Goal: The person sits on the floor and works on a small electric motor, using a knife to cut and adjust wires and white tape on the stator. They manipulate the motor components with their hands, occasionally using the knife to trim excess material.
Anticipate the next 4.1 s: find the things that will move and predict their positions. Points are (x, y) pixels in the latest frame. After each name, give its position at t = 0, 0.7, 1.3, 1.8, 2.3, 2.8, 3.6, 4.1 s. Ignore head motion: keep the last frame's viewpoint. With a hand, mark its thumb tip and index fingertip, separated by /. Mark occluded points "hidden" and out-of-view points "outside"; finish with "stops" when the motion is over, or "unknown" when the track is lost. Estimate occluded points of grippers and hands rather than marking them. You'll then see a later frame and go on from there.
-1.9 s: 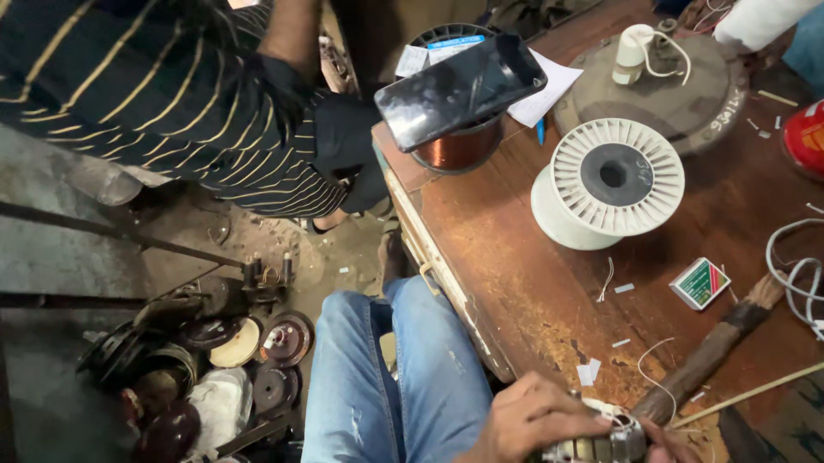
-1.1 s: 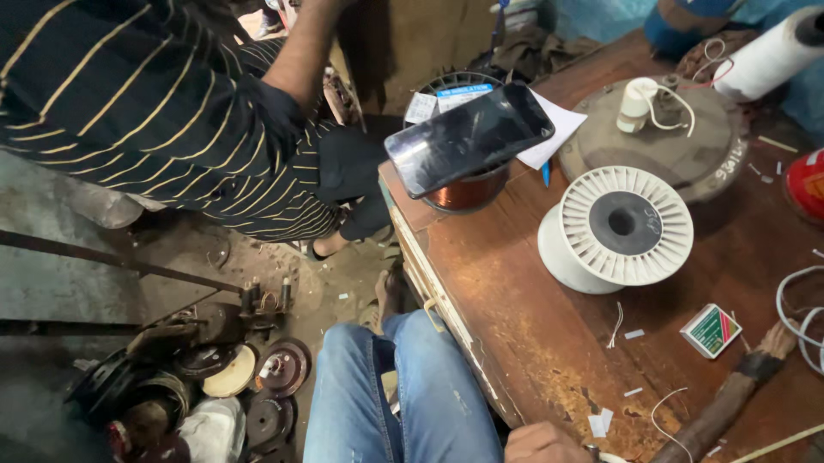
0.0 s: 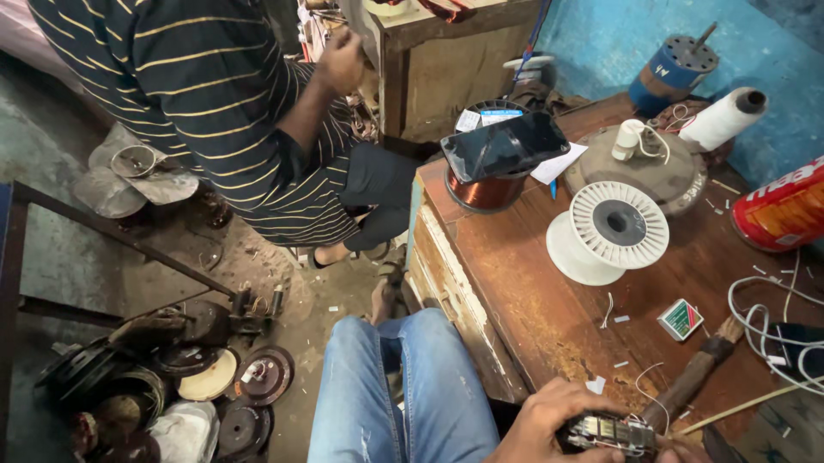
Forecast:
round motor stator with shaft and wires: (608, 432) (606, 413) (599, 416) (597, 416) (598, 417) (595, 413) (588, 412) (583, 409)
small white insulation paper piece: hidden (635, 445) (621, 443) (613, 442) (615, 440) (617, 431) (611, 429) (610, 425)
left hand: (614, 457)/(608, 416) (613, 437)/(616, 397) (606, 440)/(611, 406) (598, 442)/(604, 404) (597, 449)/(605, 404) (600, 450)/(607, 402) (598, 448)/(604, 401) (593, 447)/(602, 398)
right hand: (654, 416)/(656, 413) (648, 450)/(653, 448) (629, 453)/(636, 451) outside/(622, 445) outside/(619, 441) outside/(626, 431) (625, 449)/(617, 426) (612, 443)/(608, 425)

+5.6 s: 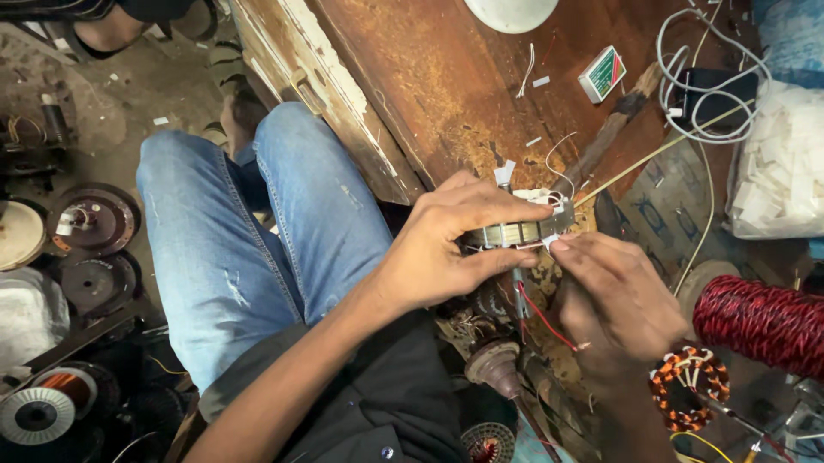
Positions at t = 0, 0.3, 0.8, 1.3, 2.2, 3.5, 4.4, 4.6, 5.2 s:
round motor stator with shaft and wires: (518, 229) (515, 223) (511, 236) (514, 239) (536, 230) (520, 231) (533, 225) (533, 219) (537, 213)
small white insulation paper piece: (550, 240) hidden hidden hidden (550, 245) (531, 264) (547, 252) (551, 248) (571, 238)
left hand: (531, 266)/(546, 210) (521, 262)/(537, 213) (523, 265)/(531, 221) (528, 275)/(533, 230) (535, 266)/(553, 216) (515, 266)/(519, 258) (520, 277)/(527, 250) (518, 263)/(536, 235) (545, 283)/(553, 264)
right hand: (579, 256)/(566, 240) (580, 270)/(567, 245) (546, 249)/(546, 235) (556, 258)/(542, 234) (561, 253)/(580, 244) (538, 274)/(538, 265) (552, 242)/(554, 253) (556, 241)/(564, 252) (585, 244)/(588, 247)

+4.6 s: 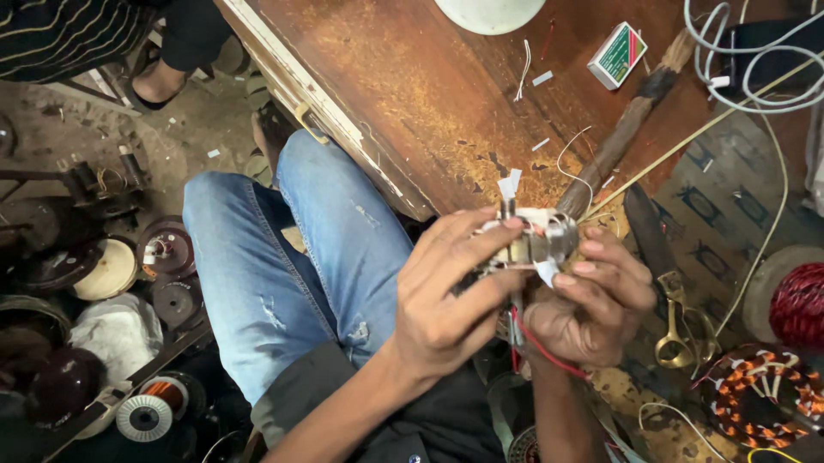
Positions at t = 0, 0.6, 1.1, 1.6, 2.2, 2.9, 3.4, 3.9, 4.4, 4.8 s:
small white insulation paper piece: (547, 271) (566, 261) (615, 298) (557, 263) (530, 261) (533, 251) (543, 245) (541, 257) (538, 263) (532, 264)
left hand: (503, 293)/(515, 265) (538, 313)/(536, 295) (508, 268)/(519, 207) (506, 262)/(514, 205) (504, 274)/(511, 217) (509, 272)/(519, 221) (522, 268)/(533, 211) (518, 277)/(532, 224) stops
right hand: (552, 264)/(562, 275) (581, 268)/(589, 270) (624, 296)/(651, 294) (567, 258)/(575, 261) (544, 281)/(535, 265) (561, 286)/(538, 249) (570, 260)/(557, 246) (571, 280)/(558, 262) (562, 278)/(552, 266) (535, 290)/(567, 259)

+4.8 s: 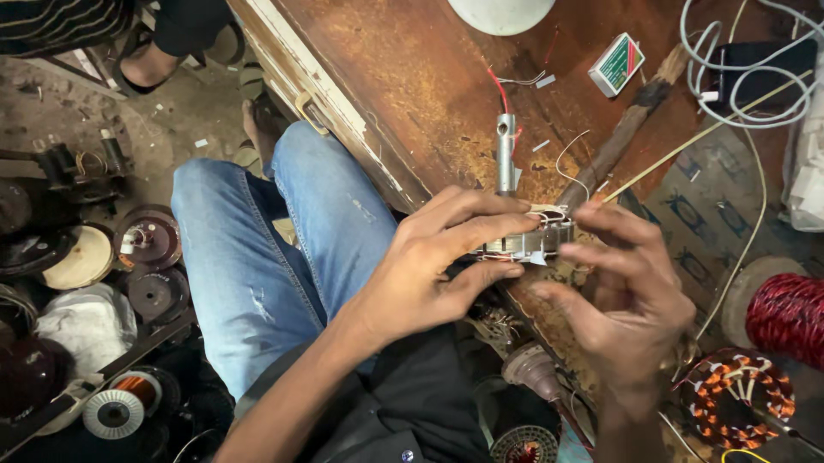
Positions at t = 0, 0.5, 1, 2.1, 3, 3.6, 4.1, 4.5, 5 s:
round motor stator with shaft and wires: (520, 238) (521, 241) (529, 239) (522, 201) stops
small white insulation paper piece: (536, 258) (540, 264) (543, 260) (518, 254) (496, 262) (487, 272) (489, 277) (492, 284) (489, 288)
left hand: (514, 274)/(536, 219) (515, 281)/(537, 226) (524, 277)/(542, 222) (507, 254)/(519, 231) (487, 264)/(488, 244) (481, 270)/(480, 256) (481, 278)/(477, 262) (482, 292)/(485, 275) (481, 296)/(485, 281)
right hand: (536, 285)/(569, 255) (535, 271)/(558, 265) (538, 257)/(552, 261) (522, 255)/(534, 246) (507, 276)/(524, 266) (488, 277)/(501, 261) (491, 282)/(495, 266) (500, 280)/(506, 271) (499, 290)/(508, 282)

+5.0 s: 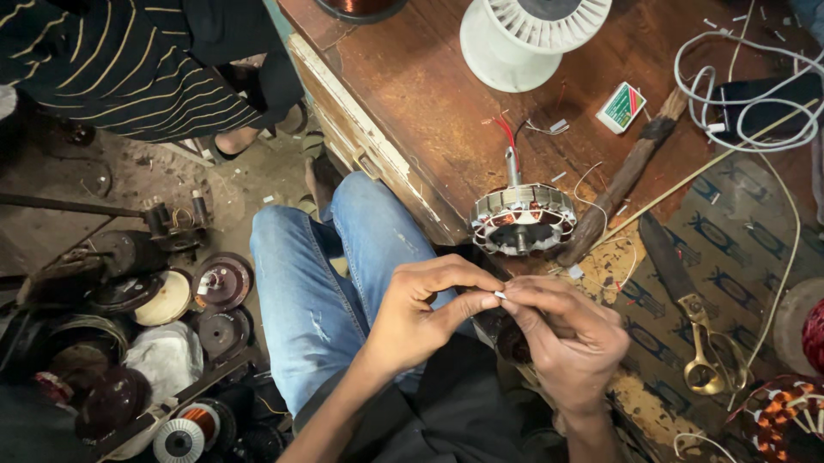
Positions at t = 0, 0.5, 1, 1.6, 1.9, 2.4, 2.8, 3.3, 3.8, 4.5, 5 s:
round motor stator with shaft and wires: (523, 219) (523, 219) (514, 220) (523, 228) (523, 231) (523, 228) (528, 225) (526, 229) (531, 232) (536, 242) (536, 240)
small white insulation paper piece: (500, 295) (507, 301) (544, 224) (536, 246) (539, 247) (539, 241) (542, 230) (544, 233) (541, 242) (552, 256) (550, 257)
left hand: (492, 301)/(495, 287) (498, 305)/(502, 295) (526, 232)/(523, 178) (519, 257)/(529, 210) (520, 259)/(530, 212) (521, 257)/(529, 211) (525, 252)/(533, 206) (527, 256)/(535, 212) (530, 267)/(540, 221) stops
right hand: (510, 298)/(517, 289) (517, 302)/(523, 296) (560, 230)/(562, 224) (542, 261)/(544, 249) (555, 260)/(552, 248) (575, 277)/(550, 244) (568, 259)/(545, 234) (572, 259)/(550, 241) (574, 257)/(556, 242) (548, 266)/(570, 243) (548, 268)/(565, 257)

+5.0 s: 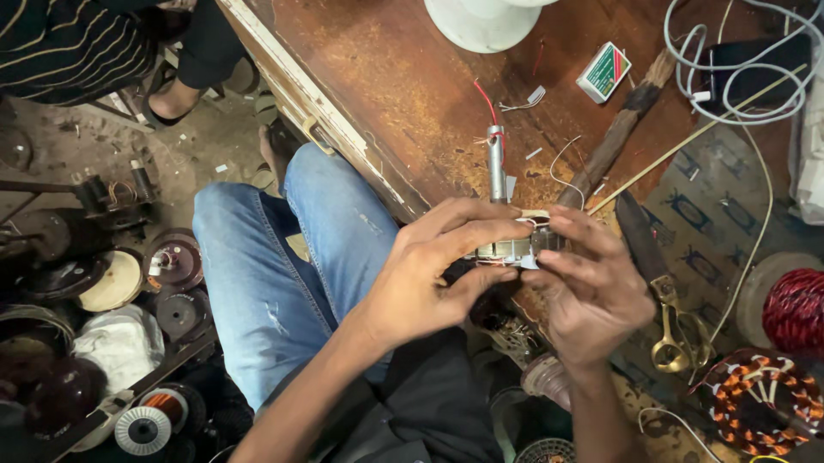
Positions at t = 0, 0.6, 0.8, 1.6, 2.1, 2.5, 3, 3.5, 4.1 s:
round motor stator with shaft and wires: (512, 240) (511, 207) stops
small white insulation paper piece: (527, 261) (547, 269) (535, 273) (502, 270) (493, 280) (481, 292) (476, 285) (436, 270) (448, 279)
large brass-handled scissors: (662, 286) (662, 286) (662, 286) (682, 284) (689, 334) (510, 342) (514, 338) (508, 338) (501, 345)
left hand: (504, 276)/(522, 228) (511, 223)/(508, 160) (538, 288)/(538, 242) (491, 280)/(497, 252) (476, 289)/(488, 257) (467, 295)/(478, 272) (466, 288)/(473, 264) (431, 278)/(435, 257) (436, 286)/(445, 264)
right hand: (525, 273)/(543, 262) (559, 271)/(561, 279) (536, 282)/(544, 289) (683, 359)/(708, 319) (640, 383)/(638, 380) (496, 408)/(490, 385) (496, 384)/(498, 390) (488, 394)/(498, 390) (477, 386)/(492, 388)

